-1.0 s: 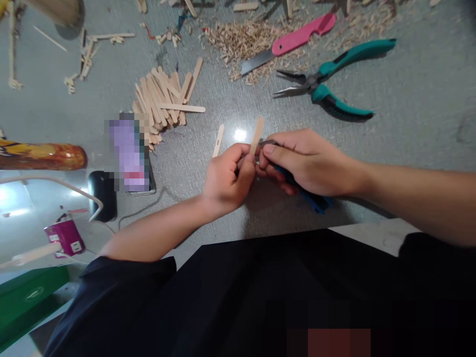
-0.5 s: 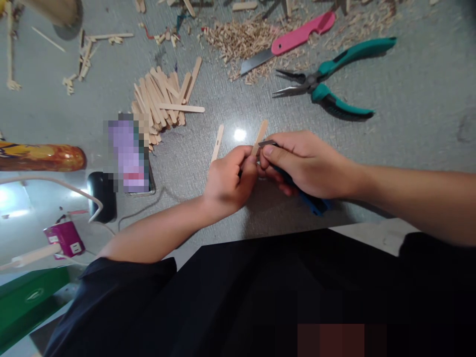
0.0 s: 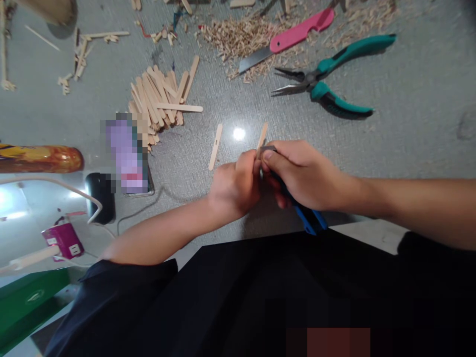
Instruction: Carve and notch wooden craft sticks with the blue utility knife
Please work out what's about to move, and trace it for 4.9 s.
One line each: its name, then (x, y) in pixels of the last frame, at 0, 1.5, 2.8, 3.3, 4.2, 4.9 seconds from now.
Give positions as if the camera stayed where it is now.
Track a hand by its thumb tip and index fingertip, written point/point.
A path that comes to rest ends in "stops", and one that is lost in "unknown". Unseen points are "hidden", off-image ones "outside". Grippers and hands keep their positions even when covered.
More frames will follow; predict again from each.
blue utility knife: (292, 196) (296, 182) (301, 195) (300, 186) (299, 185) (303, 175)
wooden craft stick: (259, 153) (255, 149) (257, 157) (258, 153) (257, 151) (257, 174)
left hand: (265, 161)/(259, 167) (265, 153)/(251, 160) (264, 163)/(251, 174) (266, 162)/(252, 167) (266, 159)/(252, 163) (257, 202)/(253, 193)
right hand: (254, 154)/(271, 177) (246, 154)/(267, 171) (245, 161)/(276, 180) (247, 161)/(275, 178) (246, 164)/(269, 179) (259, 143)/(272, 145)

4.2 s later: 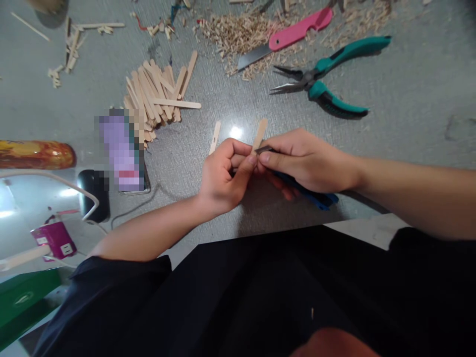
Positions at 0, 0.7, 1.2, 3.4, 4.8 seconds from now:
blue utility knife: (296, 182) (300, 173) (284, 163) (317, 163) (296, 135)
wooden craft stick: (255, 149) (255, 171) (257, 165) stops
left hand: (264, 157)/(251, 161) (255, 199)/(251, 191) (242, 199)/(260, 179) (254, 207)/(266, 166) (250, 205)/(265, 172)
right hand: (244, 162)/(267, 177) (257, 141)/(270, 142) (251, 123)/(267, 147) (258, 159)/(272, 159) (250, 142)/(265, 132)

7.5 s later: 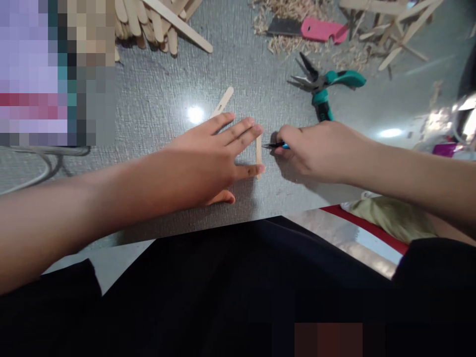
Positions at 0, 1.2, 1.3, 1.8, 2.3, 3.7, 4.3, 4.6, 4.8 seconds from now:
blue utility knife: (296, 148) (295, 153) (295, 153) (295, 154) (299, 159) (305, 176) (312, 188) (320, 195) (322, 192)
left hand: (231, 193)/(258, 170) (232, 195)/(259, 170) (232, 194)/(259, 170) (231, 194)/(258, 169) (230, 193)/(258, 169) (242, 200)/(259, 169) (233, 195)/(261, 167) (233, 195)/(260, 170) (237, 193)/(260, 173)
right hand: (276, 149)/(283, 143) (278, 153)/(282, 148) (278, 152)/(284, 148) (277, 154)/(282, 151) (292, 164)/(282, 159) (266, 159)/(279, 168) (264, 160)/(268, 170) (265, 162)/(271, 179) (255, 158)/(272, 175)

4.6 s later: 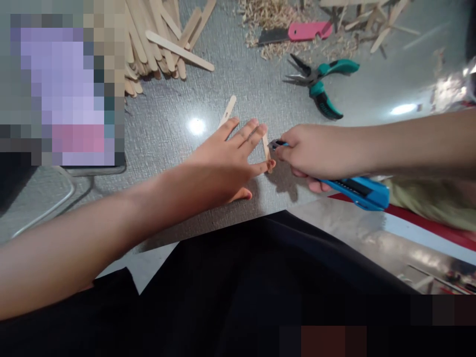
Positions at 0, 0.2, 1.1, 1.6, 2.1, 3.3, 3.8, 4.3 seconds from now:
blue utility knife: (332, 178) (334, 175) (298, 160) (296, 162) (295, 164) (290, 160) (295, 140) (298, 134)
wooden craft stick: (266, 148) (266, 148) (257, 116) (266, 127) (270, 128) (267, 127) (253, 144) (262, 144)
left hand: (248, 192)/(270, 165) (252, 190)/(270, 168) (289, 126)/(250, 134) (293, 140)/(249, 153) (298, 135)/(252, 152) (287, 138)/(249, 153) (255, 155)/(241, 146) (252, 166)/(248, 159)
right hand: (274, 157)/(282, 172) (264, 155)/(283, 167) (258, 138)/(275, 146) (259, 147)/(275, 158) (257, 147)/(272, 159) (260, 145)/(276, 157) (263, 124)/(273, 130) (261, 116)/(276, 126)

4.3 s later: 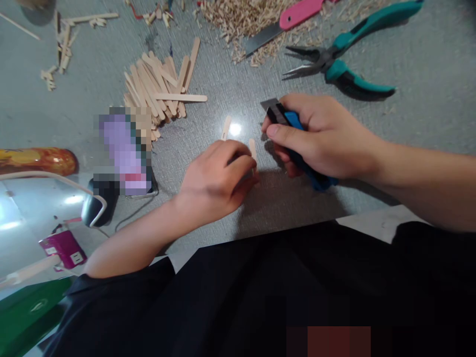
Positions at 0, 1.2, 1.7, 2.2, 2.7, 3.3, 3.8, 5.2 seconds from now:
blue utility knife: (299, 143) (305, 152) (318, 158) hidden hidden (279, 160) (280, 173) (283, 173)
wooden craft stick: (254, 163) (260, 147) (260, 150) (260, 150) (259, 150) (223, 148) (226, 157) (225, 149)
left hand: (255, 181)/(252, 174) (251, 197)/(273, 158) (253, 196)/(274, 157) (258, 193)/(277, 157) (255, 192)/(273, 156) (246, 153)/(240, 155) (256, 159)/(239, 171) (249, 152)/(240, 161)
right hand: (250, 134)/(273, 137) (265, 149)/(289, 154) (272, 150)/(289, 156) unknown

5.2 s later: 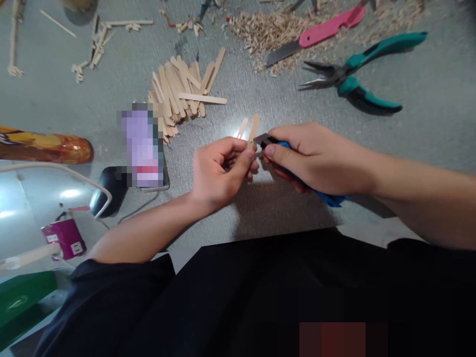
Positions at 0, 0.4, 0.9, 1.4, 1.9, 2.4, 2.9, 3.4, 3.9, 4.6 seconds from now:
blue utility knife: (299, 173) (303, 178) (298, 174) (290, 167) (289, 165) (287, 159) (286, 163) (286, 162) (295, 137) (304, 118)
wooden craft stick: (250, 144) (251, 148) (249, 144) (251, 145) (247, 141) (251, 145) (251, 140) (252, 138) (259, 144) (261, 130)
left hand: (270, 149)/(255, 160) (276, 153)/(255, 170) (276, 149)/(259, 167) (273, 148)/(258, 163) (269, 141)/(255, 157) (276, 149)/(260, 166) (273, 142)/(257, 157) (273, 141)/(255, 157) (267, 163)/(249, 144) (254, 165)/(254, 157)
right hand: (251, 154)/(277, 166) (248, 158)/(268, 171) (247, 152)/(262, 168) (252, 137)/(269, 162) (246, 149)/(270, 165) (252, 131)/(270, 155) (251, 148)/(270, 165) (249, 150)/(266, 166) (256, 125)/(276, 127) (264, 128)/(281, 120)

